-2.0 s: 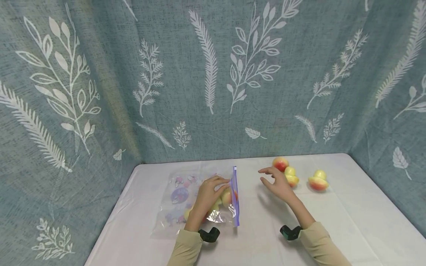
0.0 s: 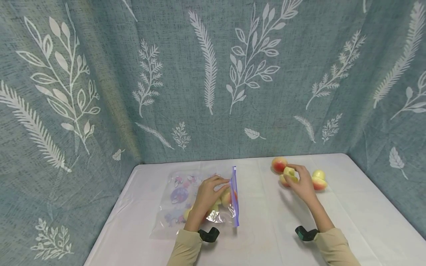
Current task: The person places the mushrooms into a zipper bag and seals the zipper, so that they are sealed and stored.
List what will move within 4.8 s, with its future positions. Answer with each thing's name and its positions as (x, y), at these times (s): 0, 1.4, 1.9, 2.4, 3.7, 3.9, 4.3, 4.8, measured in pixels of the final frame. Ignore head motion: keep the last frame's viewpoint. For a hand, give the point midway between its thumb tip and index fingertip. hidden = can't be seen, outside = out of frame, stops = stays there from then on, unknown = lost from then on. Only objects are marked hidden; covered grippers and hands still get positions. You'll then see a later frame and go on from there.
yellow and red toy mushroom: (289, 177) (289, 178) (289, 177) (288, 177) (288, 176) (288, 176) (285, 174) (280, 174)

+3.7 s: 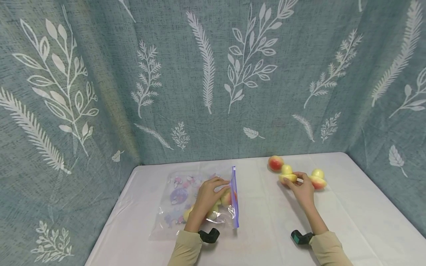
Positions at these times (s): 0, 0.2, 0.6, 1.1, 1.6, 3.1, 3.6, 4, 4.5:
yellow and red toy mushroom: (288, 175) (287, 175) (284, 173) (279, 172) (275, 173) (260, 181) (257, 182) (252, 185) (249, 188)
right hand: (278, 175) (278, 174) (275, 174) (270, 173) (267, 174) (252, 180) (249, 182) (244, 185) (240, 187)

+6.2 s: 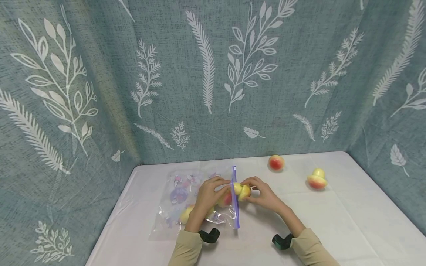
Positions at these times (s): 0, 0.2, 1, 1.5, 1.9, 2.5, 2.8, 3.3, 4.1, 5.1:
yellow and red toy mushroom: (242, 191) (242, 191) (240, 191) (239, 190) (238, 190) (237, 190) (237, 190) (236, 190) (233, 193) (231, 194)

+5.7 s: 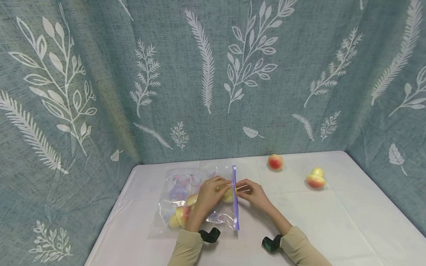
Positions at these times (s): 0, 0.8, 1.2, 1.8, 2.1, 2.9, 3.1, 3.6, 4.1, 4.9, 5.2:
right hand: (228, 188) (228, 187) (231, 185) (236, 179) (238, 177) (247, 171) (249, 170) (254, 167) (258, 164) (261, 160) (261, 161)

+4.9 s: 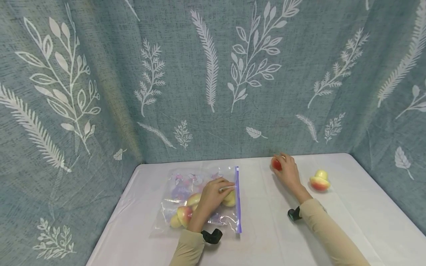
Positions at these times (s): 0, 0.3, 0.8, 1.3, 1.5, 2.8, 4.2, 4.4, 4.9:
yellow and red toy mushroom: (277, 164) (277, 164) (277, 164) (279, 163) (280, 163) (277, 162) (271, 167) (271, 168) (267, 171)
right hand: (264, 161) (264, 162) (265, 162) (267, 161) (267, 161) (265, 160) (260, 165) (259, 166) (256, 169)

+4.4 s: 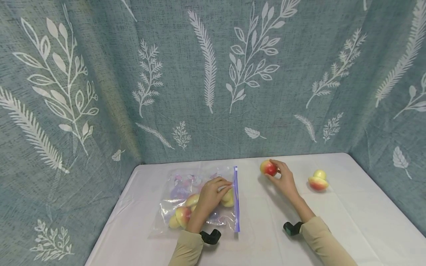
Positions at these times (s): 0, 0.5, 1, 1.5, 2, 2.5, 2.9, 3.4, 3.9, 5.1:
yellow and red toy mushroom: (269, 168) (265, 171) (262, 173) (261, 175) (259, 178) (258, 181) (255, 185) (252, 189) (249, 193) (245, 200)
right hand: (258, 166) (255, 169) (253, 171) (252, 173) (250, 176) (249, 178) (247, 182) (245, 186) (242, 189) (238, 195)

